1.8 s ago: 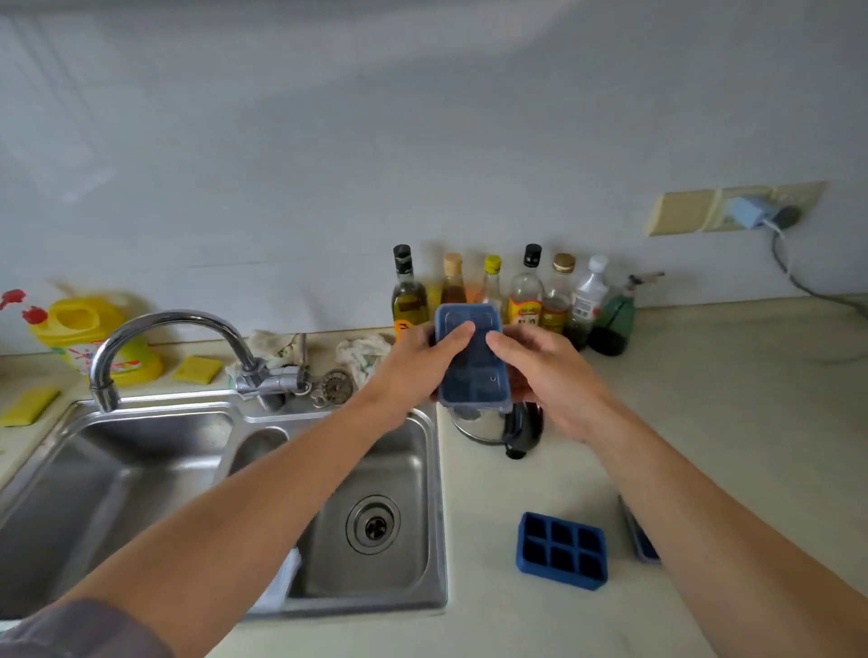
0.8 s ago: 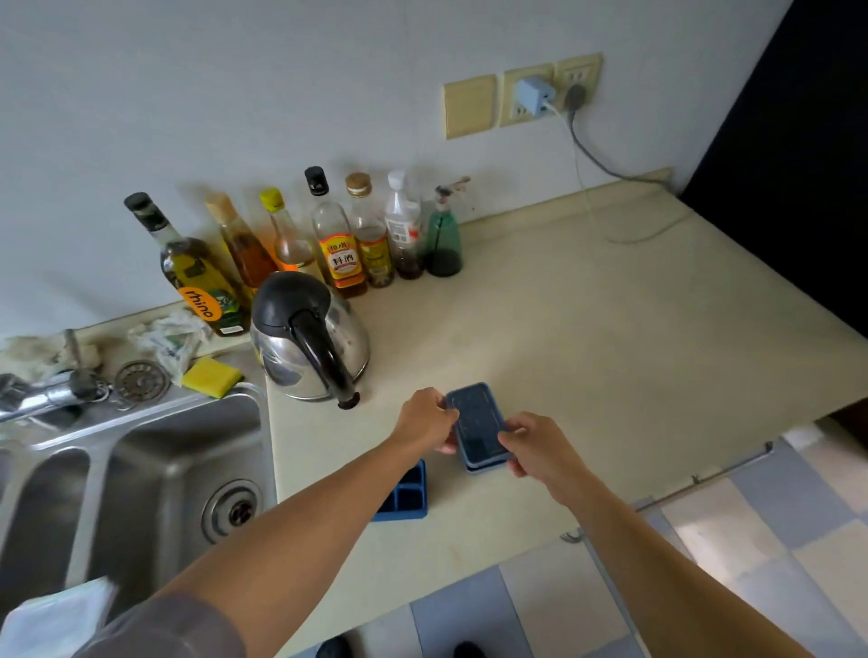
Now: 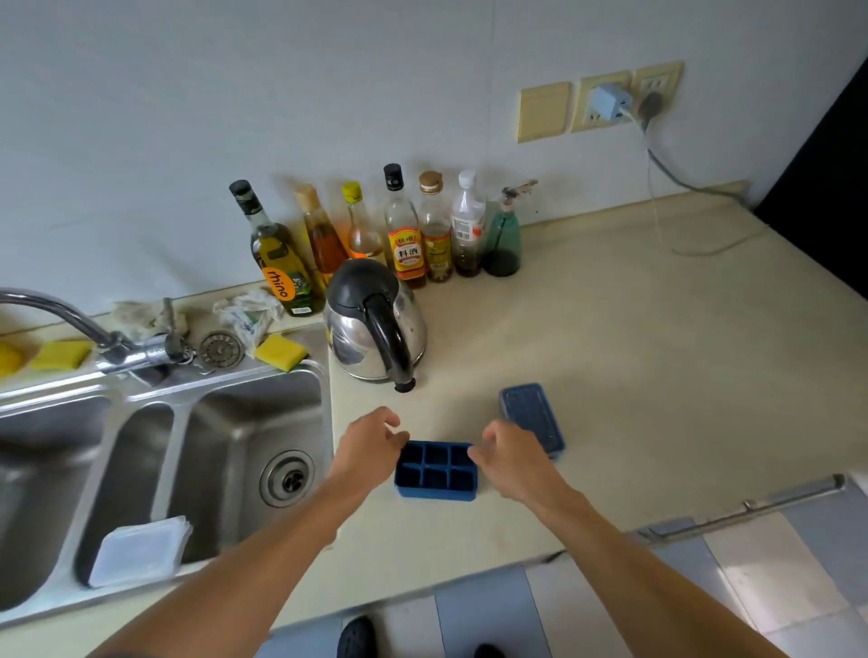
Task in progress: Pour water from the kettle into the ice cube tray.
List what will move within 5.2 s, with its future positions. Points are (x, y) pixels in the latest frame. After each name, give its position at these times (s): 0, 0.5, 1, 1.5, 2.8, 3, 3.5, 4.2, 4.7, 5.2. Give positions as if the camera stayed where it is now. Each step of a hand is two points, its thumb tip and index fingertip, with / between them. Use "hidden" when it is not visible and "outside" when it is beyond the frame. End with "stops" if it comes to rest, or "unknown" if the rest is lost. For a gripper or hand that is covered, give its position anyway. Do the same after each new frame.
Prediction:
blue six-cell ice cube tray: (437, 468) (440, 468) (446, 467) (365, 420) (278, 474) stops
steel kettle with black handle: (374, 322) (374, 322) (374, 322) (374, 322) (374, 322) (374, 322) (362, 338) (310, 426) (297, 446) (296, 443)
left hand: (403, 429)/(398, 424) (391, 454)/(404, 445) (388, 464)/(406, 456) (326, 411)/(331, 415) (249, 430)/(258, 430) (254, 426)/(258, 431) (255, 442)/(264, 445) (237, 459)/(254, 467) (220, 482)/(231, 499) (222, 483)/(245, 481)
right hand: (473, 445)/(483, 446) (480, 466)/(475, 464) (479, 459)/(480, 459) (376, 398)/(382, 398) (305, 360)/(308, 366) (384, 307)/(394, 328) (391, 309)/(373, 358) (275, 343)/(295, 408) (218, 361)/(268, 417) (195, 359)/(239, 406)

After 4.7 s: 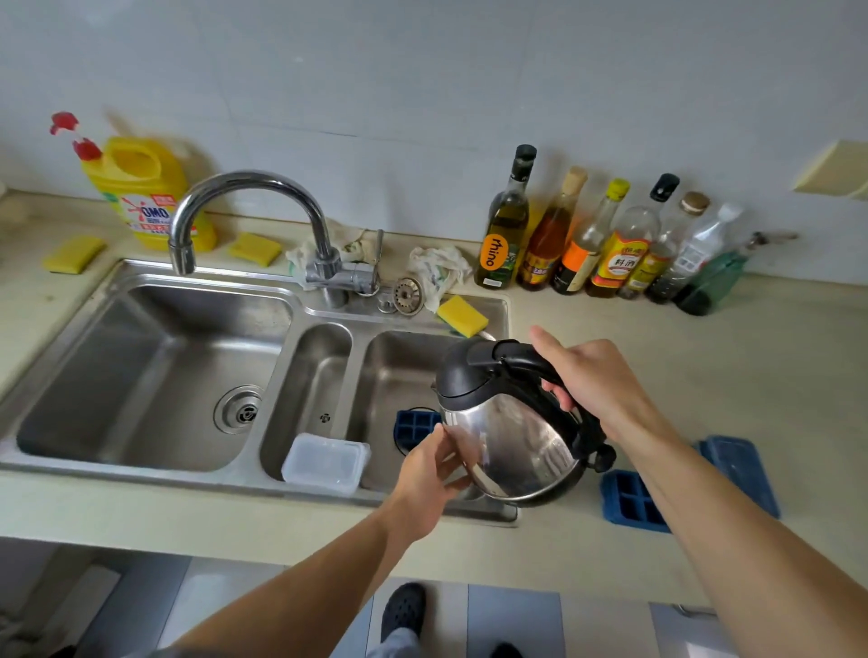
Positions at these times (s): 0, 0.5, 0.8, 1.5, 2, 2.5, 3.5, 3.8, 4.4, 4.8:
steel kettle with black handle: (513, 422) (507, 418) (504, 417) (504, 419) (508, 418) (520, 419) (542, 420) (544, 417) (542, 407) (529, 402)
left hand: (445, 432)/(467, 455) (437, 432)/(464, 439) (436, 433)/(461, 436) (436, 436)/(462, 438) (444, 436)/(468, 438) (451, 438)/(476, 439) (472, 440)/(499, 439) (474, 435)/(502, 436) (474, 425)/(500, 427) (461, 423)/(486, 423)
right hand: (534, 329)/(551, 396) (502, 317)/(523, 376) (494, 315)/(521, 365) (487, 316)/(512, 368) (491, 313)/(519, 369) (502, 314)/(531, 369) (534, 313)/(560, 371) (536, 309)/(563, 365) (533, 300)/(558, 352) (518, 292)/(543, 345)

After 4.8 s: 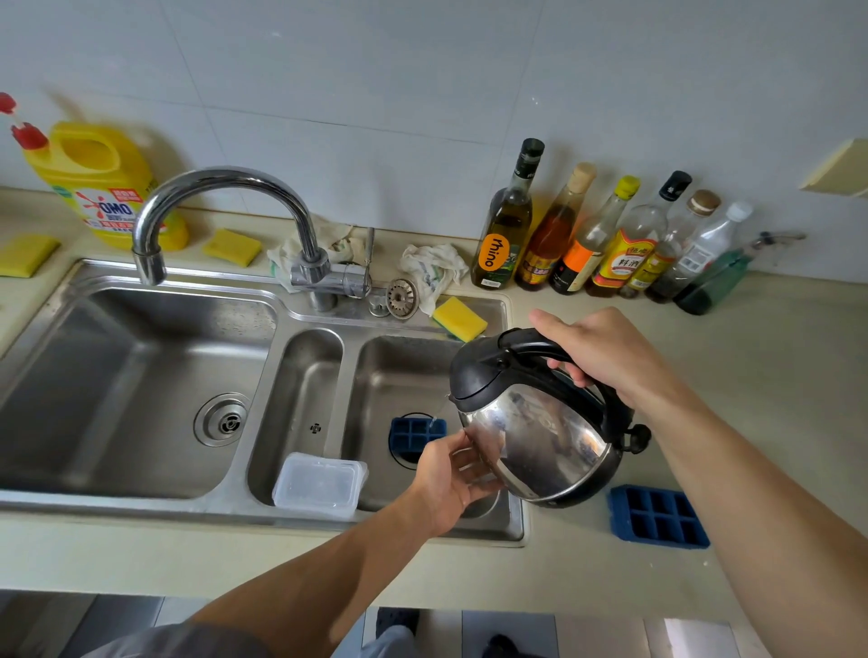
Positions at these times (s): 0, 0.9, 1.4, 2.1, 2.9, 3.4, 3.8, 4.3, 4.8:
steel kettle with black handle: (537, 418) (517, 411) (520, 413) (531, 421) (545, 425) (552, 371) (601, 355) (602, 342) (602, 342)
left hand: (466, 441)/(492, 440) (447, 438)/(473, 437) (447, 440)/(474, 440) (460, 447)/(487, 445) (470, 445)/(499, 448) (484, 345)/(487, 350) (580, 333)/(586, 325) (566, 333)/(564, 319) (302, 452)/(306, 460)
right hand: (533, 308)/(559, 366) (500, 301)/(531, 362) (502, 305)/(530, 364) (522, 314)/(555, 370) (557, 322)/(576, 383) (651, 307)/(618, 370) (712, 335)/(662, 364) (694, 343)/(686, 352) (417, 444)/(422, 449)

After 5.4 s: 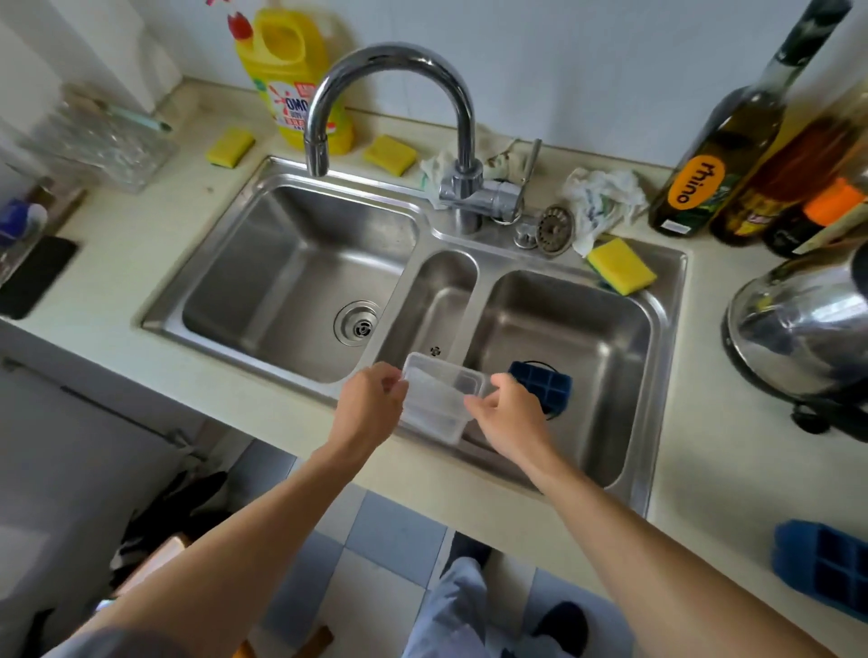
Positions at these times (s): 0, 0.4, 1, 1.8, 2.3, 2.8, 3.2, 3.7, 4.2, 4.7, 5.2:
blue six-cell ice cube tray: (540, 388) (540, 388) (536, 386) (547, 375) (603, 341) (715, 280) (745, 164) (704, 170) (651, 220) (695, 219) (688, 245)
clear plastic tray lid: (439, 392) (547, 369) (537, 384) (547, 374) (602, 340) (710, 279) (740, 164) (697, 167) (652, 217) (695, 218) (689, 244)
left hand: (398, 383)/(399, 394) (511, 352)/(510, 355) (510, 372)/(504, 370) (538, 329)/(523, 349) (614, 271)/(584, 315) (728, 174)/(678, 211) outside/(780, 67) (665, 128)/(674, 171) (699, 114)/(635, 192) (702, 182)/(678, 231) (710, 210)/(676, 255)
right hand: (469, 393)/(485, 378) (572, 377)/(591, 358) (563, 392)/(567, 383) (574, 384)/(575, 380) (627, 345)/(635, 356) (732, 264)/(698, 311) (698, 212)/(690, 205) (745, 88)/(751, 192) (687, 189)/(660, 263) (751, 152)/(690, 253) (747, 168)/(692, 242)

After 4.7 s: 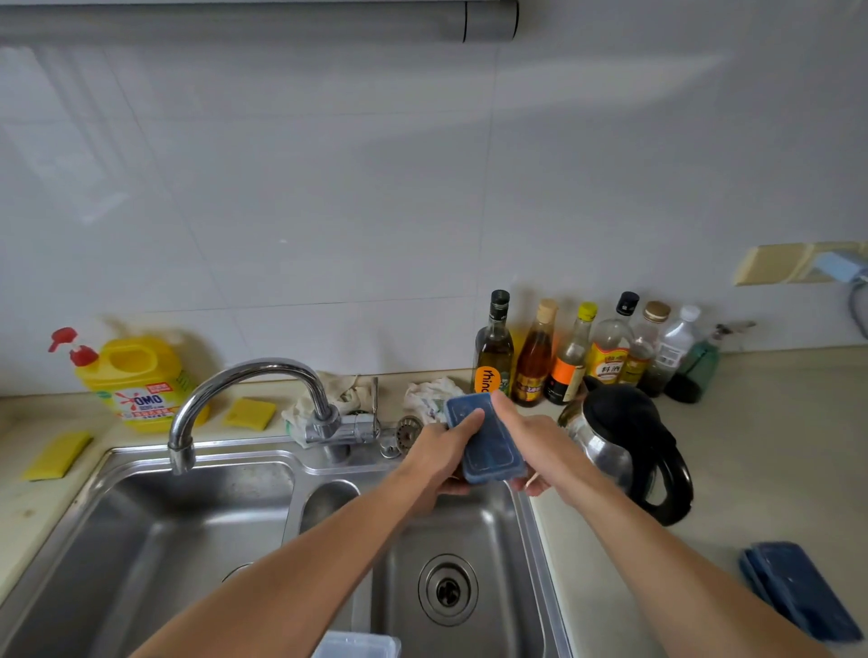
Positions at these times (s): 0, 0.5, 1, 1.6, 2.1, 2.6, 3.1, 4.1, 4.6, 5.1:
blue six-cell ice cube tray: (486, 437) (491, 453) (502, 456) (840, 545) (821, 584) stops
blue six-cell ice cube tray: (709, 646) (709, 646) (709, 646) (709, 646) (709, 646) (709, 646) (708, 642) (715, 621) (517, 552) (449, 573)
clear plastic tray lid: (486, 436) (491, 451) (502, 453) (841, 543) (822, 582) stops
left hand: (480, 411)/(483, 438) (492, 426)/(490, 453) (501, 427)/(499, 454) (812, 537)/(796, 536) (799, 589)/(790, 578) (723, 573)/(720, 576) (670, 618)/(666, 613) (683, 601)/(682, 604) (478, 534)/(484, 534) (423, 560)/(432, 557)
right hand: (495, 392)/(496, 450) (499, 396)/(494, 441) (522, 462)/(518, 472) (865, 557)/outside (844, 597)/(850, 597) (829, 588)/(841, 604) (770, 647)/(778, 657) (760, 613)/(756, 602) (552, 555)/(557, 564) (469, 575)/(466, 568)

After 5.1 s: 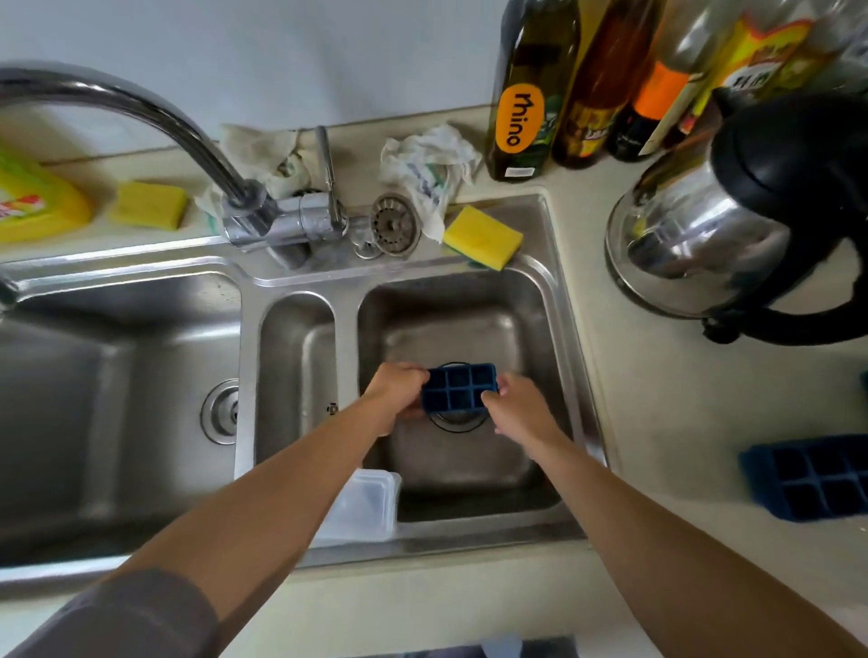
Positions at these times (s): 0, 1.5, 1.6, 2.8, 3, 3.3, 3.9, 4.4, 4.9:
steel kettle with black handle: (739, 217) (733, 225) (734, 231) (621, 419) (608, 416) (600, 422) (587, 416) stops
left hand: (425, 378)/(435, 376) (580, 367)/(604, 375) (577, 370)/(597, 375) (496, 444)/(549, 456) (490, 447)/(536, 453) (488, 458)/(530, 465) (479, 456)/(521, 451) (478, 451)/(521, 445) (486, 454)/(529, 447)
right hand: (483, 393)/(479, 386) (822, 287)/(836, 279) (822, 298)/(842, 284) (710, 437)/(725, 458) (680, 430)/(674, 425) (639, 428)/(650, 427) (600, 405)/(621, 416) (592, 390)/(605, 396) (603, 388)/(616, 397)

